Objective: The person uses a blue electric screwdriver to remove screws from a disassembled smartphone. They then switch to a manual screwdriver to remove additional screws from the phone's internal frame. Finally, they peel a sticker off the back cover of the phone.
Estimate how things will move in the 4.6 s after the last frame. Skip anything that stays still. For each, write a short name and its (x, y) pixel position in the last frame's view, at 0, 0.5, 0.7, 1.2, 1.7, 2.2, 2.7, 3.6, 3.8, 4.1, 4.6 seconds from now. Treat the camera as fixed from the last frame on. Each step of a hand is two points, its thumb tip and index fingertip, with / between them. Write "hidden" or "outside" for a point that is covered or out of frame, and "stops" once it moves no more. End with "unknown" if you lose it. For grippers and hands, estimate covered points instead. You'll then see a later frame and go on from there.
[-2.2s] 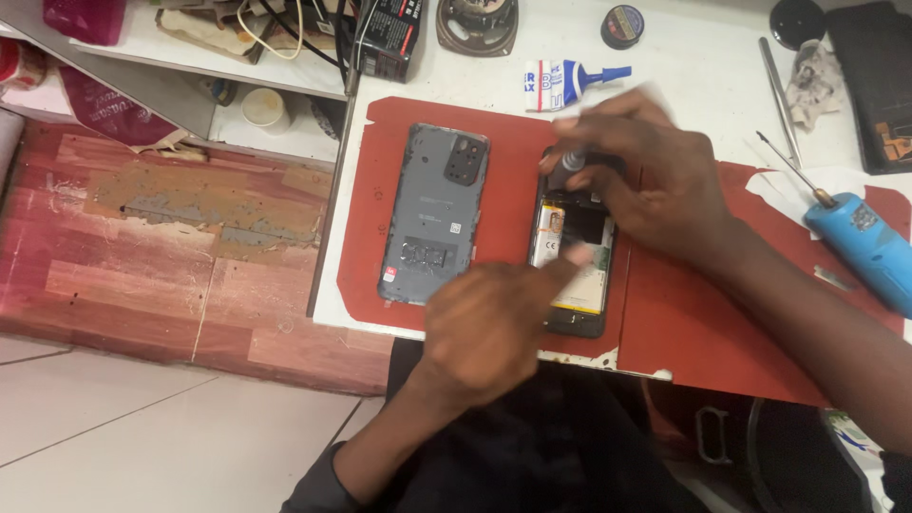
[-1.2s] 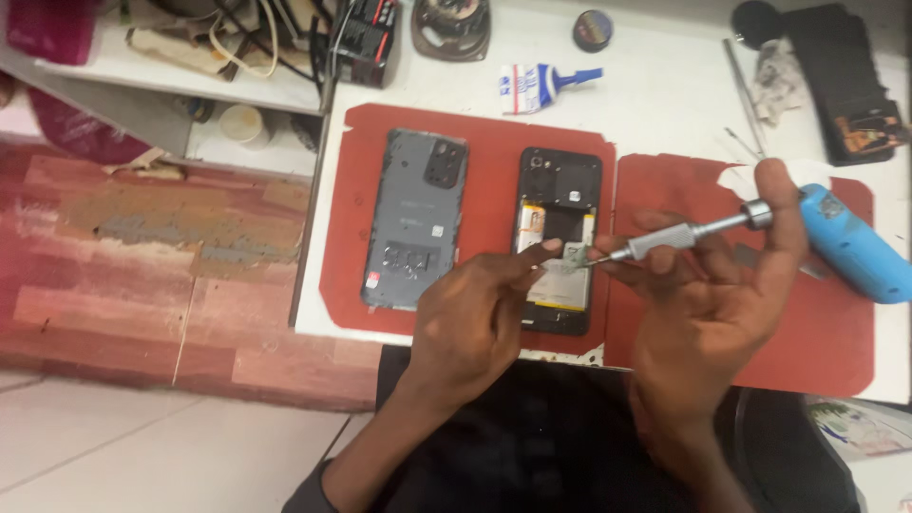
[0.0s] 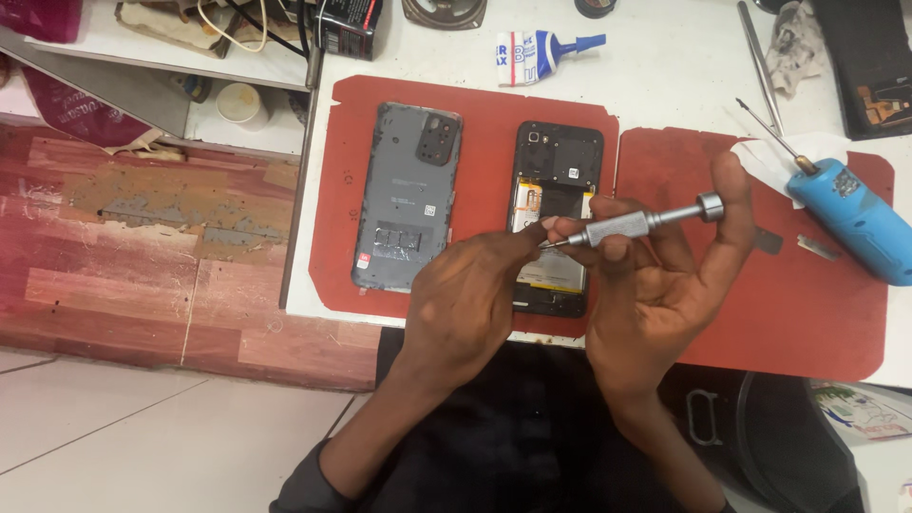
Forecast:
silver precision screwdriver: (637, 224) (649, 243) (691, 244) (665, 265) (662, 268) (664, 264) (666, 278) (623, 293) (618, 294) (604, 301) (608, 291)
left hand: (524, 254)/(533, 231) (519, 247)/(518, 187) (514, 238)/(518, 179) (524, 243)/(549, 191) (517, 247)/(547, 195) (519, 241)/(553, 191) (509, 243)/(555, 192) (527, 240)/(553, 189) (529, 243)/(555, 193) stops
right hand: (615, 234)/(729, 177) (616, 248)/(748, 210) (667, 255)/(797, 212) (637, 271)/(732, 206) (634, 275)/(729, 211) (634, 270)/(732, 207) (635, 285)/(729, 238) (626, 302)/(661, 276) (647, 291)/(659, 275) (623, 300)/(628, 271) (637, 287)/(629, 264)

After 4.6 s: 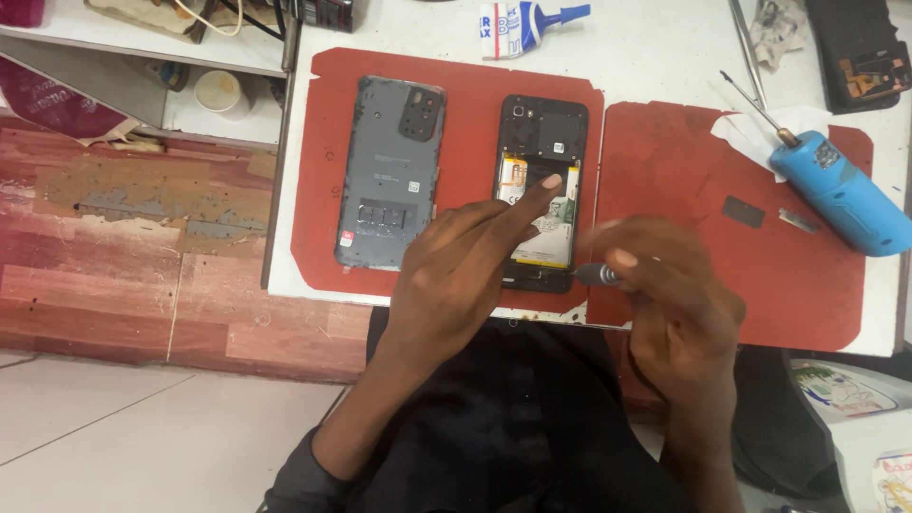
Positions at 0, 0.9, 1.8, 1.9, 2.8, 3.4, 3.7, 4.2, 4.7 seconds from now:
silver precision screwdriver: (598, 274) (628, 209) (625, 234) (624, 234) (572, 268) stops
left hand: (522, 231)/(543, 179) (531, 238)/(549, 177) (486, 227)/(529, 162) (484, 226)/(530, 161) (488, 225)/(529, 164) (505, 223)/(528, 166) (517, 222)/(525, 163) (495, 221)/(525, 160) (504, 222)/(520, 160)
right hand: (627, 270)/(619, 245) (608, 218)/(729, 150) (610, 245)/(693, 170) (606, 245)/(689, 172) (579, 268)/(589, 232) (602, 266)/(571, 247) (596, 266)/(581, 241) (587, 260)/(569, 252) (561, 269)/(568, 237)

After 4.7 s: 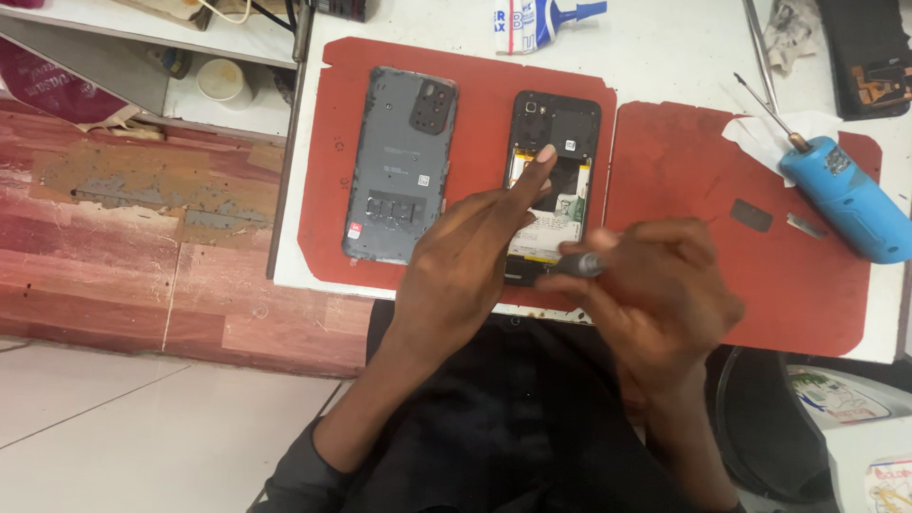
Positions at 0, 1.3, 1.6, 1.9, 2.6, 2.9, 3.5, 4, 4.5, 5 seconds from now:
silver precision screwdriver: (576, 264) (652, 209) (607, 226) (604, 225) (605, 228) (566, 257) (540, 266) (540, 266) (644, 241) (625, 257)
left hand: (514, 219)/(536, 157) (505, 214)/(536, 152) (490, 197)/(492, 146) (495, 200)/(501, 147) (498, 204)/(506, 146) (502, 199)/(507, 144) (512, 224)/(516, 208) (375, 254)/(349, 241) (501, 261)/(506, 245) (508, 262)/(523, 261)
right hand: (570, 268)/(580, 235) (626, 215)/(730, 158) (587, 237)/(657, 157) (583, 238)/(652, 157) (583, 241)/(656, 160) (564, 266)/(599, 211) (570, 267)/(550, 248) (566, 254)/(551, 236) (599, 256)/(730, 194) (585, 270)/(719, 205)

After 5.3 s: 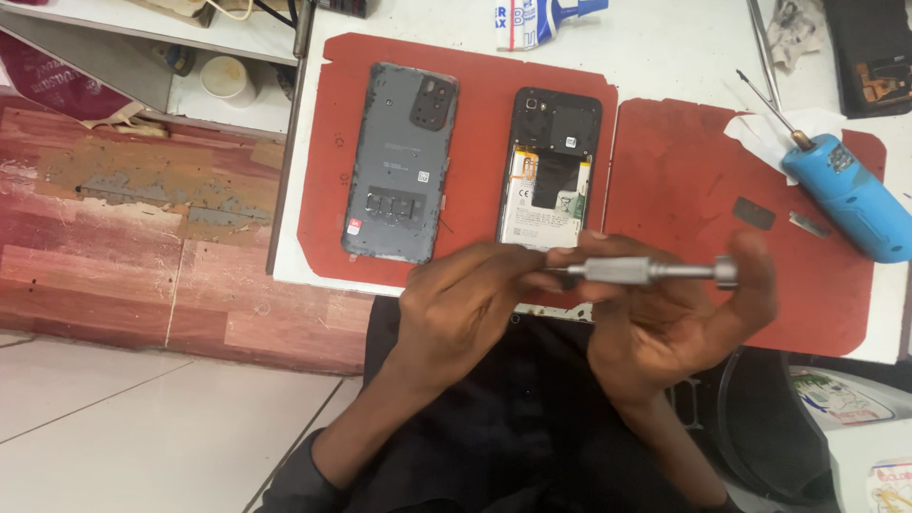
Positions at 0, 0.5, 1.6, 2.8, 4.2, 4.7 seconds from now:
silver precision screwdriver: (640, 271) (658, 263) (614, 280) (470, 188) (565, 191) (623, 236)
left hand: (538, 264)/(547, 242) (551, 305)/(553, 231) (325, 232)/(333, 223) (340, 167)/(349, 149) (449, 225)/(433, 209) (499, 293)/(506, 273)
right hand: (606, 268)/(738, 232) (638, 272)/(723, 222) (620, 288)/(645, 261) (464, 205)/(505, 115) (556, 204)/(642, 126) (610, 245)/(674, 171)

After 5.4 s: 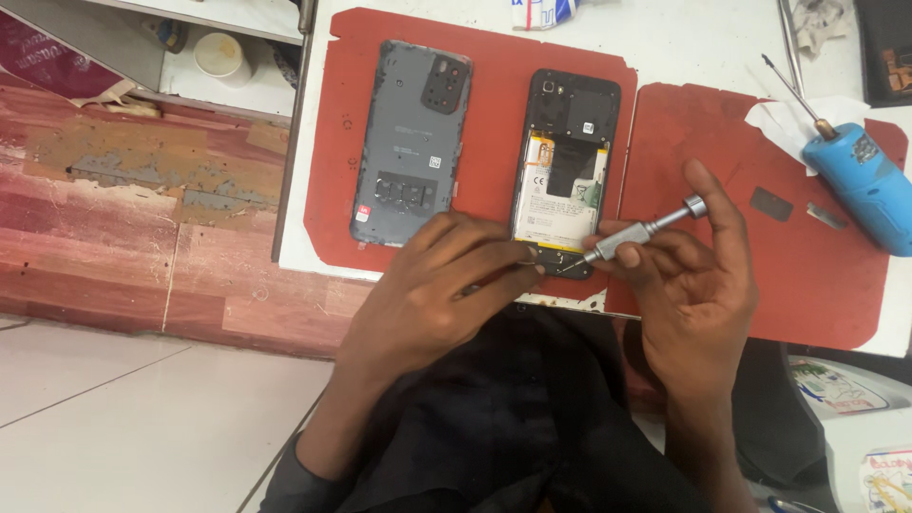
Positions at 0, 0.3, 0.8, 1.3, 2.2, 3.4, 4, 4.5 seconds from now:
silver precision screwdriver: (636, 234) (637, 236) (640, 238) (641, 237) (604, 276) (609, 256) (632, 251) (630, 260)
left hand: (516, 295)/(530, 272) (528, 300)/(542, 275) (526, 302)/(547, 275) (531, 299)/(546, 275) (509, 259)/(532, 235) (536, 270)/(537, 258) (537, 265)/(538, 251) (539, 303)/(540, 227)
right hand: (628, 243)/(693, 166) (631, 242)/(699, 168) (627, 246)/(708, 173) (628, 243)/(709, 166) (583, 286)/(602, 257) (611, 255)/(643, 202) (614, 260)/(706, 213) (621, 268)/(702, 218)

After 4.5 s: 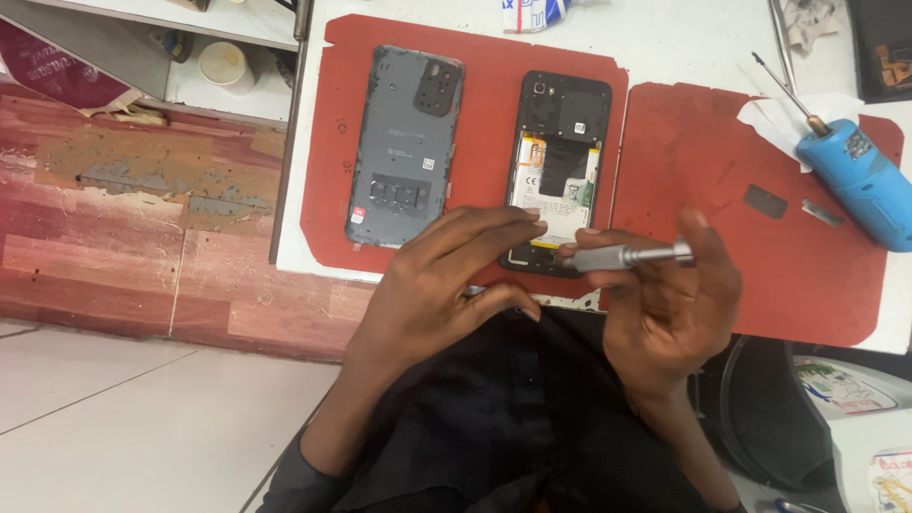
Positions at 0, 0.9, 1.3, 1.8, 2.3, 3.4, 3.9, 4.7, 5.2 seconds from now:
silver precision screwdriver: (623, 256) (560, 268) (548, 269) (549, 269) (549, 164) (583, 192) (575, 200) stops
gray phone back cover: (405, 150) (405, 150) (405, 150) (405, 150) (435, 184) (425, 169) stops
left hand: (534, 300)/(533, 225) (525, 308)/(510, 229) (371, 196)/(355, 176) (419, 204)/(369, 153) (454, 243)/(400, 166) (472, 238)/(444, 176) (499, 275)/(486, 238) (501, 277)/(488, 253) (502, 278)/(491, 250)
right hand: (615, 265)/(694, 214) (598, 264)/(577, 253) (557, 272)/(550, 255) (573, 253)/(560, 241) (533, 175)/(622, 85) (574, 191)/(633, 114) (555, 204)/(613, 126) (556, 206)/(615, 128) (554, 214)/(619, 131)

